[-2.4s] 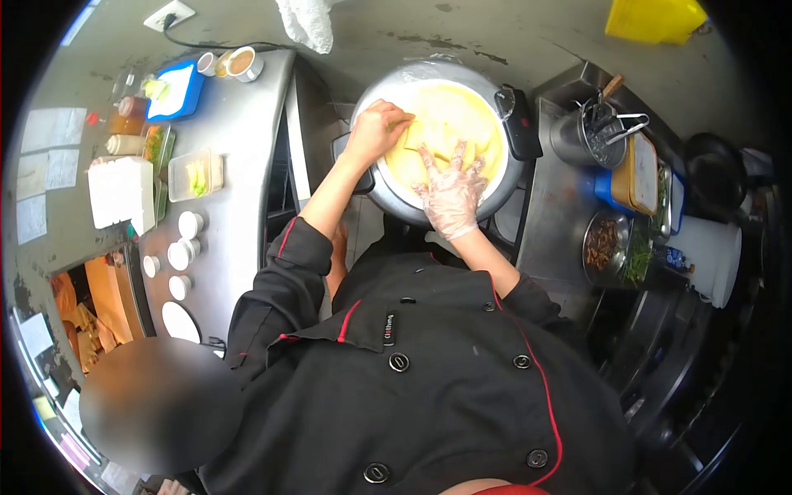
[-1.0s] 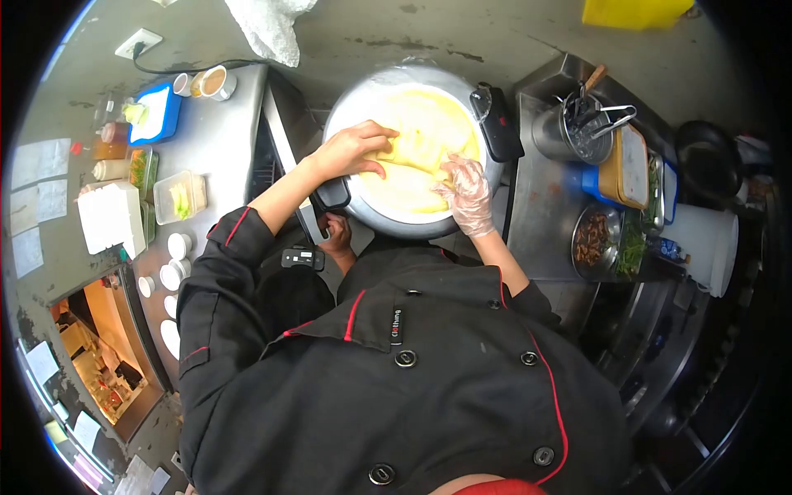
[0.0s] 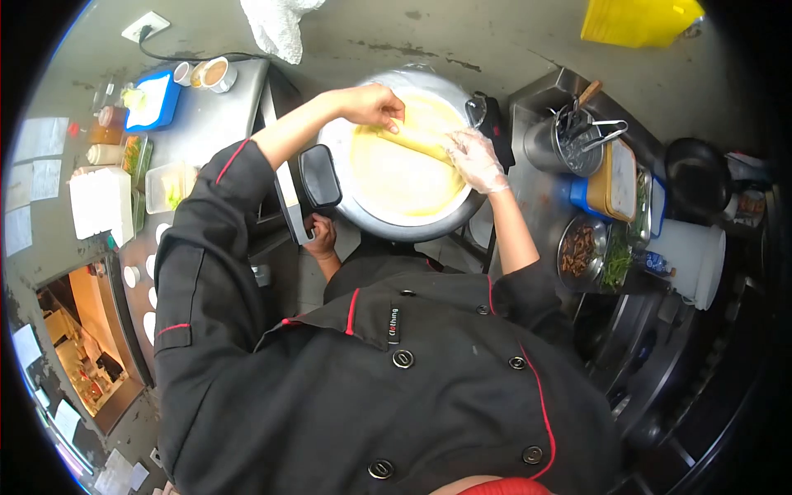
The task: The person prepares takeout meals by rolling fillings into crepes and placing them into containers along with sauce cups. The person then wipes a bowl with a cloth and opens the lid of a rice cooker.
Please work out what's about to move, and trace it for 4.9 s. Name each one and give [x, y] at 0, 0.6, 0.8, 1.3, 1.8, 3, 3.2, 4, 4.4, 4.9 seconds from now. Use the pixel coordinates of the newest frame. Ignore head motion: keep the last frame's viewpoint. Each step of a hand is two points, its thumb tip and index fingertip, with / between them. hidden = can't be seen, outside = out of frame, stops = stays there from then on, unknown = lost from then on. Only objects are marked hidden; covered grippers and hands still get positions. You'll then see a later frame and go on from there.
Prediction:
rolled yellow crepe: [418, 134] [412, 130] [412, 129] [413, 131] [415, 134] [414, 130] [414, 130] [420, 130] [427, 116] [426, 112]
left hand: [394, 133]/[397, 123] [395, 121]/[402, 113] [396, 119]/[405, 109] [394, 119]/[406, 111] [391, 133]/[417, 123] [396, 72]/[390, 66] [380, 66]/[376, 55] [402, 144]/[423, 118] [410, 116]/[420, 107] [413, 112]/[425, 94]
right hand: [445, 145]/[446, 138] [455, 156]/[460, 139] [460, 155]/[466, 143] [461, 141]/[462, 135] [459, 151]/[453, 140] [476, 85]/[484, 83] [501, 99]/[516, 95] [432, 151]/[442, 125] [447, 122]/[448, 109] [439, 133]/[441, 98]

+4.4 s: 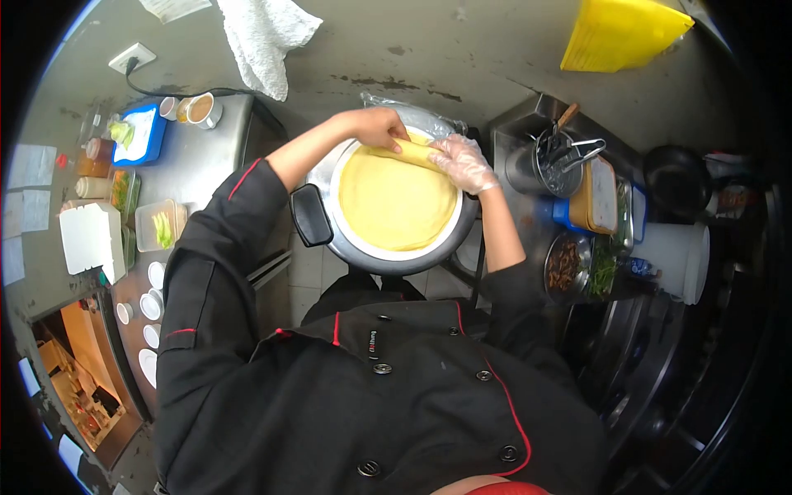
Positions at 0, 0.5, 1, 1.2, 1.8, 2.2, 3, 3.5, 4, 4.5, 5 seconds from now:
rolled yellow crepe: [411, 150] [410, 146] [413, 125] [408, 110] [253, 182] [116, 243] [132, 226] [134, 229] [135, 232] [143, 228] [141, 193]
white hinged takeout box: [92, 240] [92, 240] [92, 240] [92, 240] [92, 240] [92, 240] [92, 240] [92, 240] [92, 240] [103, 231] [105, 184]
left hand: [395, 153]/[405, 143] [399, 149]/[410, 131] [401, 139]/[405, 123] [401, 119]/[399, 117] [230, 206]/[242, 205] [105, 273]/[110, 262] [120, 253]/[114, 241] [124, 260]/[116, 239] [123, 271]/[118, 249] [116, 278]/[121, 282] [102, 247]/[107, 249]
right hand: [432, 156]/[432, 143] [425, 169]/[425, 134] [419, 141]/[412, 123] [417, 118]/[409, 109] [230, 195]/[234, 188] [103, 253]/[102, 253] [117, 228]/[112, 235] [119, 231]/[113, 234] [99, 223]/[101, 214] [128, 192]/[131, 188] [149, 153]/[150, 147]

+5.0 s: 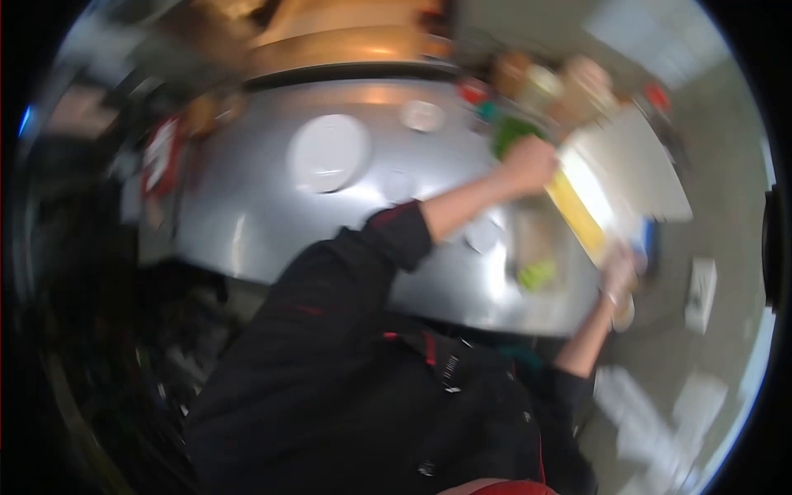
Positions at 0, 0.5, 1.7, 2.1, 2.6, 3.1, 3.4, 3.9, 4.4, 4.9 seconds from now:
rolled yellow crepe: [575, 213] [587, 283] [564, 278] stops
white hinged takeout box: [613, 183] [621, 291] [600, 286] stops
small white portion cup: [453, 230] [453, 230] [453, 230] [453, 230] [457, 234] [473, 342] [484, 392] [482, 450] [492, 491] [487, 453]
small round plastic lid: [453, 230] [453, 230] [453, 230] [453, 230] [457, 235] [474, 344] [485, 394] [501, 450] [487, 435] hidden
clear plastic tub of lettuce: [538, 251] [538, 251] [538, 274] [538, 264] stops
left hand: [554, 173]/[545, 173] [597, 242]/[598, 237] [572, 265]/[585, 254] [432, 264]/[432, 235] [438, 256]/[474, 215] [451, 358]/[487, 336] [471, 413]/[503, 400] [495, 466]/[515, 456] [488, 450]/[508, 441] [497, 449]/[492, 450]
right hand: [614, 252]/[616, 244] [597, 329]/[595, 332] [564, 325]/[556, 334] [508, 387]/[519, 382] [469, 416]/[484, 406] [483, 379]/[479, 361] [508, 394]/[499, 382] [499, 463]/[496, 454] outside [482, 479]/[493, 472]

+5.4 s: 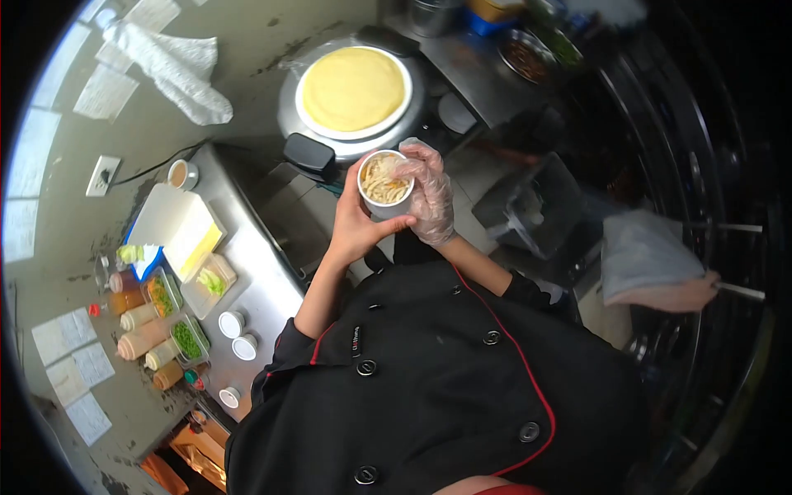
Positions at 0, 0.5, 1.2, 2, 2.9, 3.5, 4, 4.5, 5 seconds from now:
small white portion cup: [385, 181] [417, 203] [399, 214] [277, 235] [272, 302] [260, 310] stops
small white portion cup: [246, 346] [246, 346] [246, 346] [246, 346] [246, 346] [241, 347] [257, 307] [339, 221] [438, 252]
small round plastic lid: [244, 348] [244, 348] [244, 348] [244, 348] [244, 348] [240, 347] [253, 310] [335, 220] [475, 225]
left hand: [410, 212]/[377, 155] [427, 229]/[417, 185] [405, 242]/[398, 196] [299, 270]/[277, 227] [294, 310]/[275, 306] [248, 347]/[224, 351] [276, 319]/[224, 288] [350, 254]/[334, 164] [448, 284]/[457, 233]
right hand: [406, 180]/[394, 164] [438, 222]/[428, 210] [426, 235]/[411, 223] [299, 253]/[280, 259] [283, 300]/[278, 302] [271, 309]/[251, 311] [270, 315]/[251, 319] [362, 239]/[352, 231] [482, 224]/[493, 207]

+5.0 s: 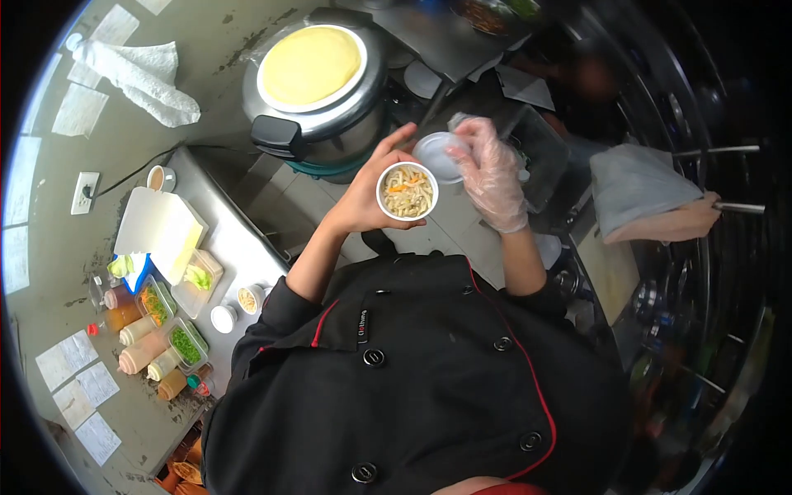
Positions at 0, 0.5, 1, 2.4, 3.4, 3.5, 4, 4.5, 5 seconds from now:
small white portion cup: [407, 192] [494, 236] [508, 255] [477, 234] [466, 230] [460, 225] [440, 205] [436, 205] [452, 193]
small round plastic lid: [441, 157] [515, 204] [522, 229] [501, 195] [491, 194] [483, 190] [451, 159] [440, 161] [467, 152]
left hand: [422, 223]/[422, 165] [501, 256]/[515, 220] [510, 270]/[528, 240] [483, 213]/[503, 196] [458, 189]/[495, 205] [450, 189]/[485, 203] [428, 174]/[453, 162] [426, 189]/[437, 161] [439, 164]/[469, 156]
right hand: [446, 151]/[454, 132] [499, 260]/[516, 233] [513, 288]/[527, 267] [490, 269]/[511, 239] [460, 257]/[483, 235] [454, 251]/[478, 230] [465, 259]/[475, 235] [443, 246]/[457, 217] [474, 239]/[485, 221]

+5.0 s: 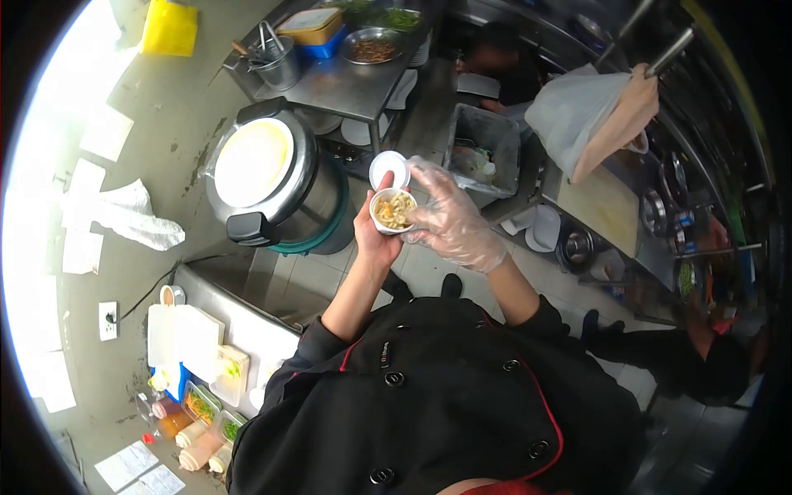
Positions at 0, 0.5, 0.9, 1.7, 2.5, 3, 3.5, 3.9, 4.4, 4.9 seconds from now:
small white portion cup: [394, 210] [398, 220] [404, 223] [407, 225] [414, 228] [401, 239] [366, 213] [285, 182] [248, 151] [400, 115]
small round plastic lid: [389, 171] [386, 182] [393, 184] [396, 186] [418, 186] [477, 169] hidden hidden hidden hidden
left hand: [366, 192]/[389, 173] [372, 204]/[393, 183] [375, 204]/[396, 184] [379, 206]/[399, 186] [396, 198]/[421, 190] [386, 219]/[403, 220] [348, 201]/[354, 193] [258, 231]/[250, 218] [247, 308]/[261, 291] [221, 262]/[221, 252]
right hand: [409, 236]/[410, 216] [394, 270]/[392, 219] [420, 218]/[425, 205] [430, 219]/[426, 207] [443, 198]/[451, 175] [485, 162]/[483, 163] [369, 208]/[352, 218] [279, 163]/[268, 177] [236, 164]/[237, 154] [397, 92]/[396, 95]

